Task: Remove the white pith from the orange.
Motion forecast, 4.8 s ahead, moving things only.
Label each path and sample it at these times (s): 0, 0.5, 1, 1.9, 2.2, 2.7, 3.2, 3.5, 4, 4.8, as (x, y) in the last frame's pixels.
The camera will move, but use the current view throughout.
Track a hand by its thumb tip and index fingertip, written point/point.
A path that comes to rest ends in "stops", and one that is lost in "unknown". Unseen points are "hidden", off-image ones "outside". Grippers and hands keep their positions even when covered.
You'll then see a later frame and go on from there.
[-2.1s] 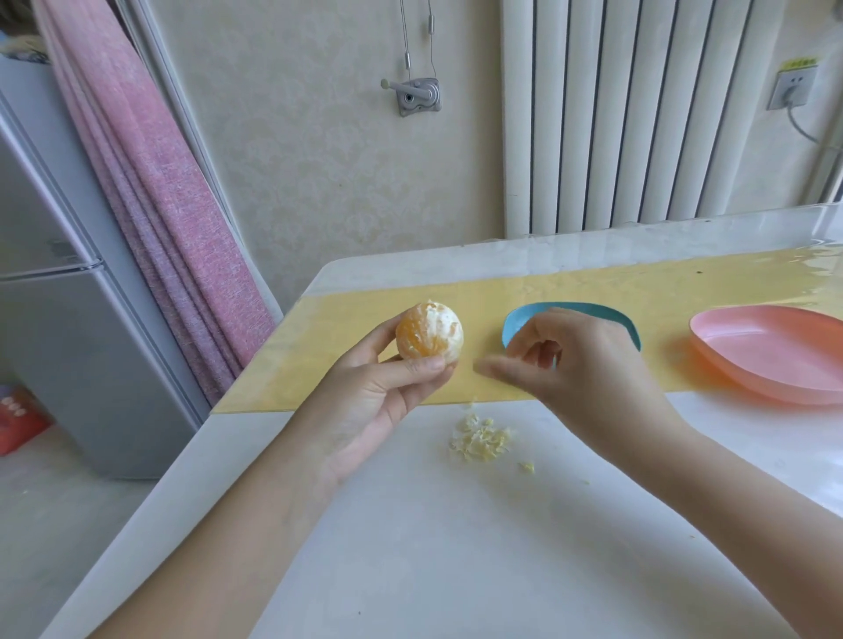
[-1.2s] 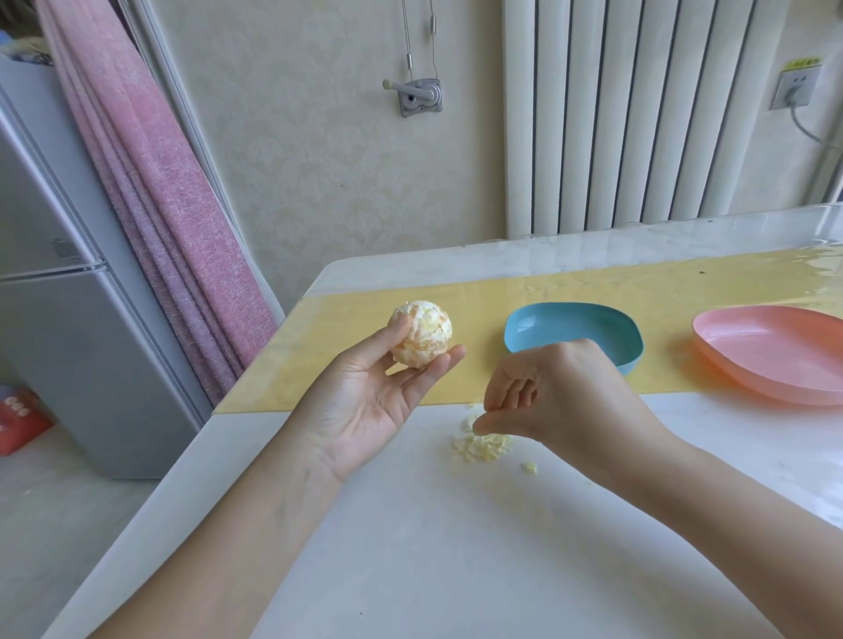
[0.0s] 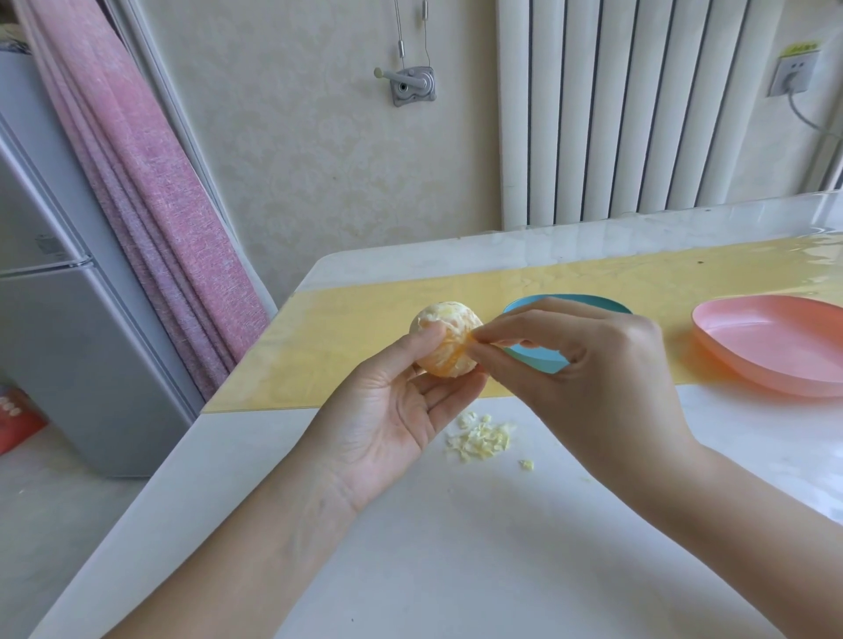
peeled orange: (447, 339) (449, 326) (444, 330) (444, 336) (447, 336) (443, 337) (444, 345) (445, 347) (458, 351) (452, 336)
left hand: (449, 332)/(469, 326) (492, 357)/(474, 313) (485, 359)/(465, 311) (490, 365)/(464, 304) (471, 359)/(463, 325) (485, 378)/(455, 298) (478, 386)/(462, 299) (476, 387)/(460, 302) (501, 393)/(474, 310) (494, 374)/(461, 301)
right hand: (475, 341)/(476, 335) (486, 330)/(482, 316) (487, 340)/(476, 323) (496, 332)/(488, 324) (519, 314)/(490, 314) (497, 318)/(484, 324) (481, 349)/(482, 342) (478, 352)/(485, 352) (496, 334)/(510, 339) (496, 327)/(503, 334)

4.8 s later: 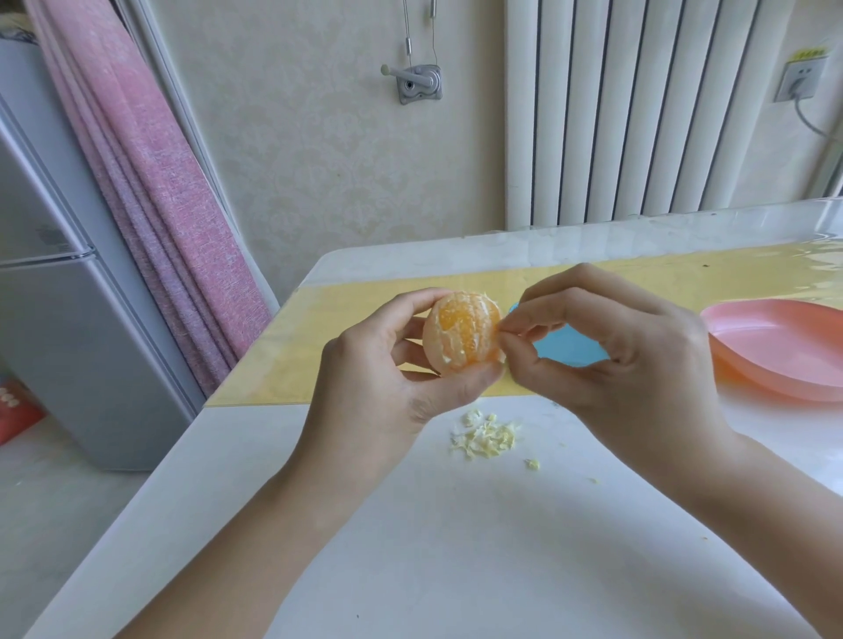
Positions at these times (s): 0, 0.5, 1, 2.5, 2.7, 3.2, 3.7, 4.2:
peeled orange: (462, 333) (441, 322) (417, 314) (460, 351) (434, 330) (423, 318) (424, 318) (429, 324)
left hand: (506, 372)/(472, 298) (479, 347)/(443, 292) (444, 340)/(428, 308) (512, 394)/(448, 334) (479, 364)/(424, 312) (449, 368)/(420, 286) (445, 363)/(431, 283) (446, 368)/(436, 289)
right hand: (507, 326)/(514, 332) (484, 351)/(492, 357) (483, 364)/(476, 368) (498, 374)/(505, 375) (490, 366)/(503, 365) (508, 355)/(475, 374) (482, 383)/(464, 392) (494, 387)/(476, 385)

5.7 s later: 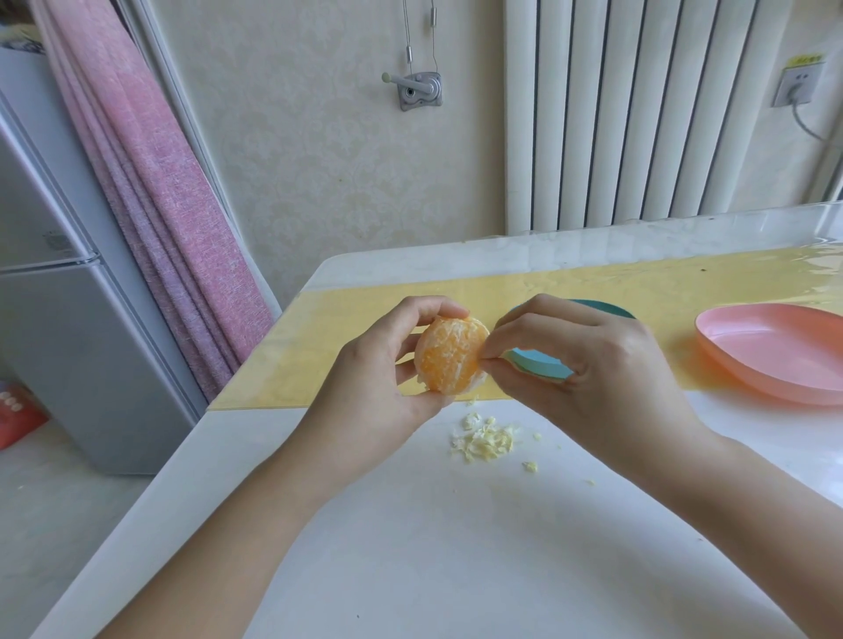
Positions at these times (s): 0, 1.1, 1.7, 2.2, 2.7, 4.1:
peeled orange: (453, 354) (453, 339) (463, 344) (454, 328) (455, 344) (455, 369)
left hand: (463, 394)/(474, 320) (478, 385)/(478, 302) (488, 395)/(486, 303) (476, 389)/(475, 291) (471, 401)/(484, 301) (461, 419)/(478, 327)
right hand: (488, 354)/(490, 355) (494, 340)/(486, 323) (502, 347)/(500, 349) (491, 345)/(485, 308) (489, 351)/(493, 345) (481, 378)/(495, 362)

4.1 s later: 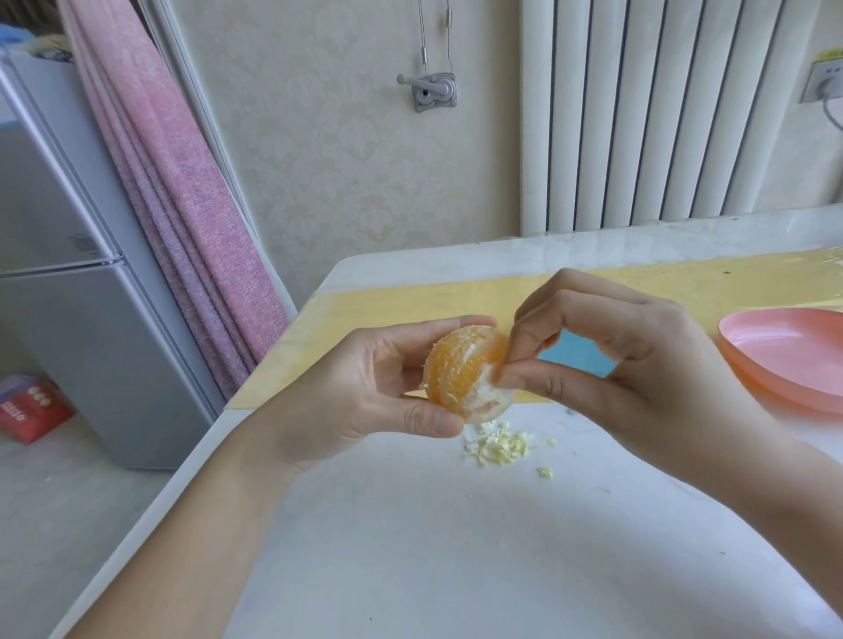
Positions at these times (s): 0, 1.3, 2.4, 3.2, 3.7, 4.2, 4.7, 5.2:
peeled orange: (470, 373) (462, 373) (466, 344) (455, 347) (463, 364) (471, 377) (470, 353) (468, 348)
left hand: (476, 425)/(494, 331) (457, 441)/(490, 332) (475, 406)/(485, 307) (467, 378)/(458, 331) (486, 382)/(472, 360) (491, 397)/(482, 372) (490, 389)/(483, 333) (497, 386)/(475, 322)
right hand: (497, 383)/(511, 367) (496, 380)/(504, 371) (514, 348)/(516, 349) (495, 372)/(527, 368) (503, 355)/(497, 353) (517, 357)/(522, 374) (512, 344)/(505, 340) (509, 346)/(501, 345)

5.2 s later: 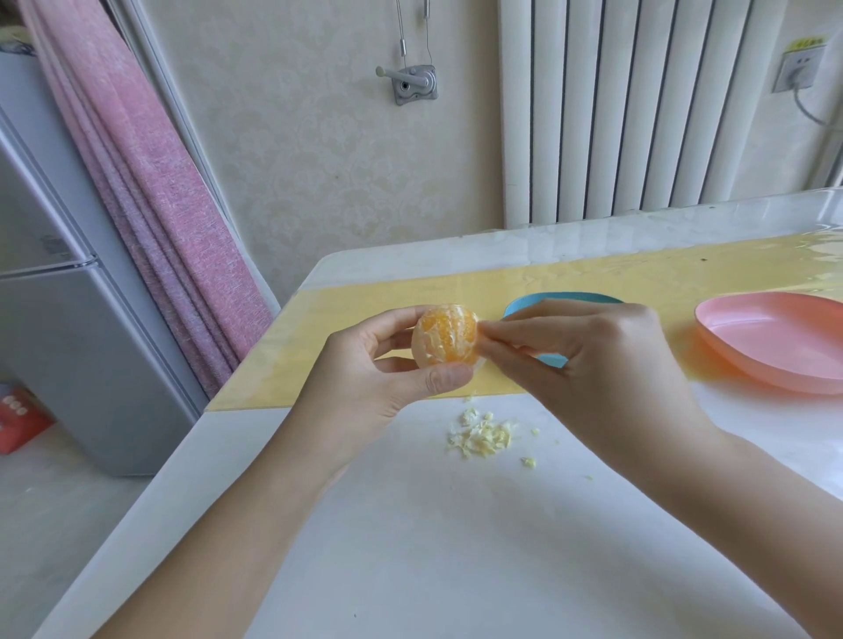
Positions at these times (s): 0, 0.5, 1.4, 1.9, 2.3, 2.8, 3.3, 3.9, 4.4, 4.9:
peeled orange: (447, 340) (452, 345) (450, 358) (456, 366) (459, 355) (442, 326) (422, 326) (433, 329) (428, 326) (431, 323)
left hand: (476, 377)/(454, 314) (488, 381)/(460, 317) (476, 371)/(469, 351) (503, 381)/(479, 356) (480, 379)/(471, 335) (453, 370)/(462, 310) (426, 337)/(449, 319) (438, 357)/(454, 313) (450, 375)/(434, 287) (451, 373)/(441, 288)
right hand: (487, 337)/(480, 336) (494, 341)/(489, 346) (497, 343)/(505, 361) (503, 361)/(521, 370) (503, 350)/(506, 356) (525, 319)/(488, 313) (491, 379)/(485, 370) (474, 364)/(538, 381) (480, 351)/(498, 359) (507, 324)/(478, 313)

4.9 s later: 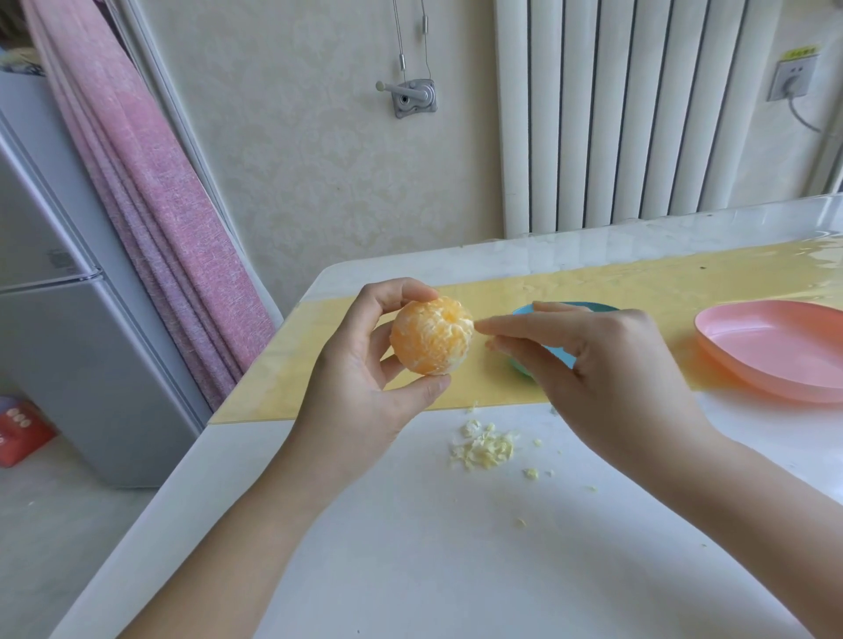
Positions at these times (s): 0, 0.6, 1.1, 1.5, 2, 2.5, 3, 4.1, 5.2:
peeled orange: (432, 336) (441, 345) (445, 355) (447, 346) (432, 336) (441, 357) (443, 357) (446, 367) (437, 338)
left hand: (452, 385)/(441, 302) (466, 391)/(462, 310) (457, 392)/(478, 322) (478, 397)/(462, 308) (450, 396)/(440, 299) (456, 407)/(468, 325) (459, 409)/(468, 325) (457, 418)/(472, 340) (452, 400)/(448, 297)
right hand: (507, 337)/(479, 325) (483, 335)/(477, 325) (487, 359)/(488, 355) (501, 350)/(502, 351) (499, 330)/(481, 319) (484, 359)/(485, 352) (488, 367)/(492, 363) (489, 386)/(491, 376) (526, 322)/(483, 323)

